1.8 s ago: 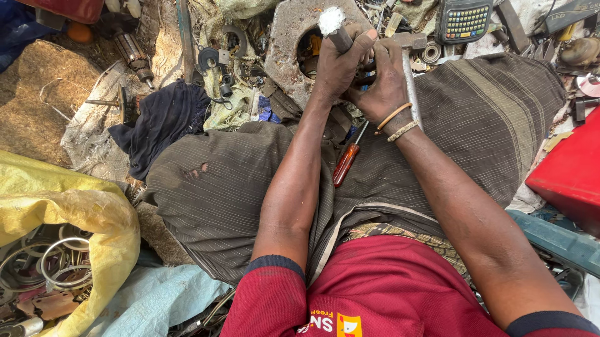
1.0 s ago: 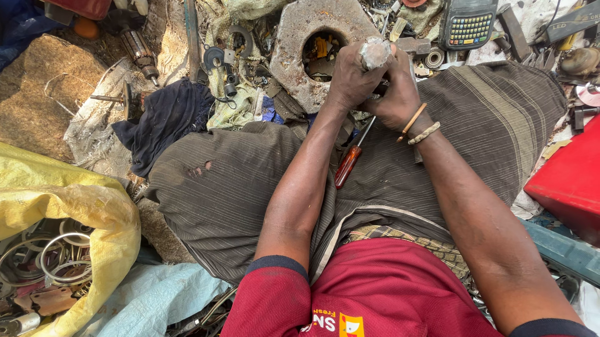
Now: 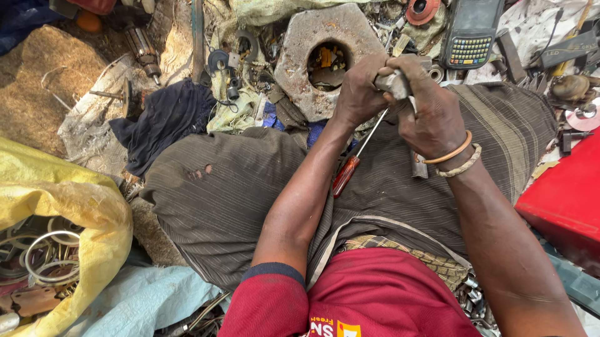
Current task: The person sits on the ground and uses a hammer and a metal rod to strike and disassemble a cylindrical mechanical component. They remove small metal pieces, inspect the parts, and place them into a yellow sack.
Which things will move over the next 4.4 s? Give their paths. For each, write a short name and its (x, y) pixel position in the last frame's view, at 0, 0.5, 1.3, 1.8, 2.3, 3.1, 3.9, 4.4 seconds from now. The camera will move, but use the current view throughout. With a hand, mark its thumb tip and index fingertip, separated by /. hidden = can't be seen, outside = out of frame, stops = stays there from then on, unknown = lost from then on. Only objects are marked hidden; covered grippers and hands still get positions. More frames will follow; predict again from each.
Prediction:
steel rod chisel with flattened head: (389, 82) (397, 74) (406, 73) (392, 72) (398, 79) (398, 81) (399, 84) (402, 80)
hammer with metal handle: (418, 161) (418, 161) (418, 161) (418, 161) (418, 161) (418, 161) (418, 161) (417, 125)
left hand: (408, 81)/(393, 71) (379, 82)/(384, 58) (408, 79)/(413, 57) (401, 68)/(391, 66) (393, 82)/(393, 66) (387, 83)/(395, 77) (412, 87)/(414, 68) (407, 84)/(405, 73)
right hand: (382, 96)/(392, 57) (401, 83)/(421, 50) (401, 84)/(429, 47) (389, 94)/(416, 48) (396, 91)/(420, 59) (391, 93)/(417, 62) (387, 96)/(412, 62) (394, 108)/(403, 112)

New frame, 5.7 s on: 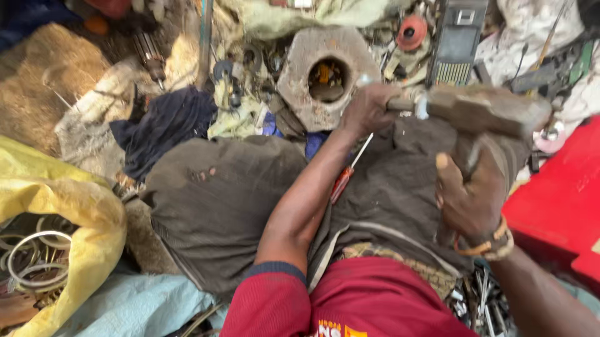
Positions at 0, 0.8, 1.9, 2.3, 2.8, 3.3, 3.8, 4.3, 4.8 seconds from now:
steel rod chisel with flattened head: (403, 103) (314, 65) (347, 69) (347, 71) (372, 91) (381, 89) (382, 88) (391, 86) (337, 59)
hammer with metal handle: (473, 136) (409, 103) (409, 103) (409, 103) (409, 103) (415, 122) (439, 112) (509, 158) (440, 91)
left hand: (406, 107)/(405, 100) (343, 56)/(343, 75) (377, 74)/(377, 85) (377, 75)/(374, 90) (383, 93)/(382, 85) (387, 91)/(379, 94) (392, 84)/(380, 96) (390, 85)/(381, 95) (353, 59)/(355, 70)
right hand: (442, 152)/(453, 152) (346, 122)/(376, 62) (357, 115)/(367, 88) (354, 117)/(367, 88) (360, 114)/(387, 64) (400, 117)/(403, 121) (434, 139)/(435, 132) (442, 149)/(455, 145) (425, 102)/(429, 103)

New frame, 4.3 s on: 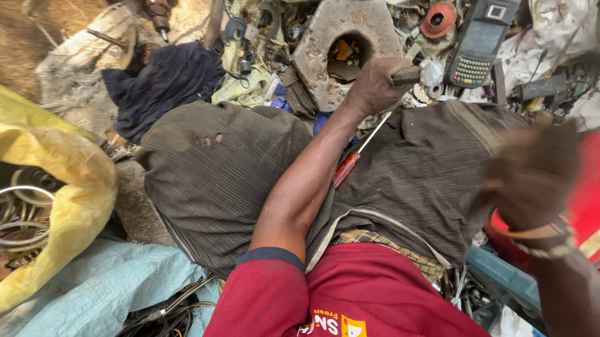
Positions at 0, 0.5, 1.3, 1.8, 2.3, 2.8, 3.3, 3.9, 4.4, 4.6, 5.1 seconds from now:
steel rod chisel with flattened head: (411, 75) (365, 36) (333, 29) (336, 26) (349, 31) (354, 37) (360, 39) (368, 47) (374, 49) (385, 47) (385, 52)
hammer with metal handle: (544, 164) (463, 87) (451, 100) stops
grey cylindrical metal component: hidden (354, 138) (352, 137) (386, 88) (392, 71) (398, 74) (379, 91) (390, 84) (389, 81) (394, 83) (395, 87)
left hand: (410, 73)/(398, 83) (383, 38)/(382, 51) (358, 28)/(353, 44) (363, 26)/(353, 46) (376, 32)/(366, 57) (382, 39)/(374, 64) (386, 36)/(379, 56) (394, 43)/(387, 65) (405, 48)/(397, 65) (415, 47)/(405, 65) (414, 58)/(402, 72)
right hand: (469, 146)/(481, 144) (444, 96)/(447, 98) (344, 145)/(367, 134) (390, 78)/(384, 80) (368, 104)/(383, 67) (370, 102)/(391, 68) (388, 86)/(378, 79) (387, 97)/(384, 74) (372, 93)/(386, 72) (372, 95)/(383, 75) (374, 96)/(383, 79)

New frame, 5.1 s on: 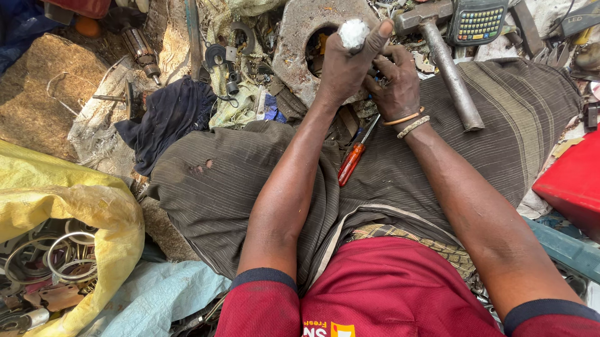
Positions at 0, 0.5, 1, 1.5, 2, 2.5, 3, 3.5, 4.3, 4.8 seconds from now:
steel rod chisel with flattened head: (352, 38) (362, 48) (385, 37) (394, 35) (394, 37) (396, 36) (400, 35) (402, 38) (381, 24) (267, 16)
hammer with metal handle: (448, 69) (440, 55) (488, 24) hidden hidden hidden outside outside (476, 39) (413, 59)
grey cylindrical metal component: (373, 71) hidden hidden hidden hidden hidden hidden hidden hidden (316, 61)
left hand: (381, 38)/(379, 52) (386, 39)/(388, 48) (393, 37)/(384, 47) (390, 35)/(382, 40) (392, 35)/(385, 46) (395, 35)/(389, 37) (399, 34)/(400, 28) (400, 35)/(400, 22) (393, 28)/(379, 46) (290, 19)/(297, 30)
right hand: (365, 80)/(370, 61) (422, 62)/(450, 40) (459, 70)/(464, 50) (505, 55)/(529, 61) (493, 43)/(521, 45) (493, 61)/(521, 59) (483, 75)/(513, 68) (484, 83)/(516, 70) (435, 67)/(452, 64) (335, 83)/(325, 47)

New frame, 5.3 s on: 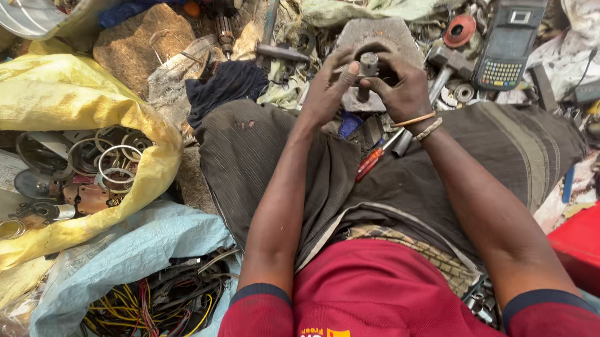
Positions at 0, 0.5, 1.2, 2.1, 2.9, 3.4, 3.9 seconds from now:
grey cylindrical metal component: (367, 73) (357, 99) (367, 99) (379, 54) (378, 78) (371, 101) (370, 97)
grey cylindrical metal component: hidden hidden hidden (302, 74) (302, 67) (336, 84) (331, 79)
left hand: (353, 66)/(344, 50) (342, 85)/(363, 87) (342, 89)/(367, 86) (296, 57)/(300, 54) (322, 52)/(318, 59) (363, 84)/(364, 82) (357, 78)/(358, 79)
right hand: (366, 80)/(374, 55) (370, 104)/(374, 90) (382, 106)/(355, 114) (366, 67)/(370, 70) (373, 69)/(376, 68) (381, 90)/(376, 91) (385, 84)/(379, 83)

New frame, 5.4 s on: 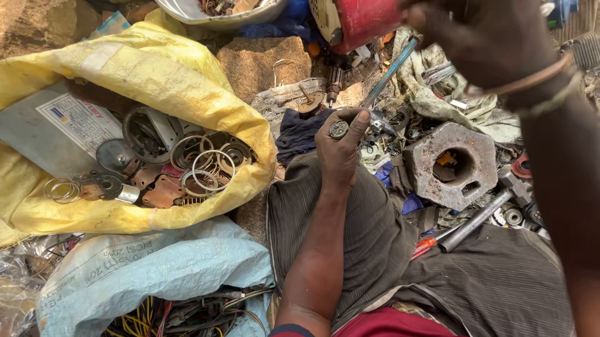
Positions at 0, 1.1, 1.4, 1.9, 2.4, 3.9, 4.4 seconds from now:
grey cylindrical metal component: (338, 130) (351, 142) (359, 157) (378, 145) (387, 144) (400, 144) (431, 148)
small black metal ring: hidden hidden hidden hidden (476, 174) (504, 153) (504, 153)
left hand: (366, 116)/(365, 112) (339, 125)/(351, 128) (347, 126)/(352, 126) (374, 115)/(374, 116) (386, 115)/(383, 117) (396, 118)/(401, 119) (415, 129)/(444, 132)
right hand: (432, 14)/(429, 7) (359, 190)/(371, 169) (469, 203)/(473, 201) (438, 173)/(444, 178) (484, 173)/(484, 171) (571, 167)/(572, 163) (433, 168)/(427, 159)

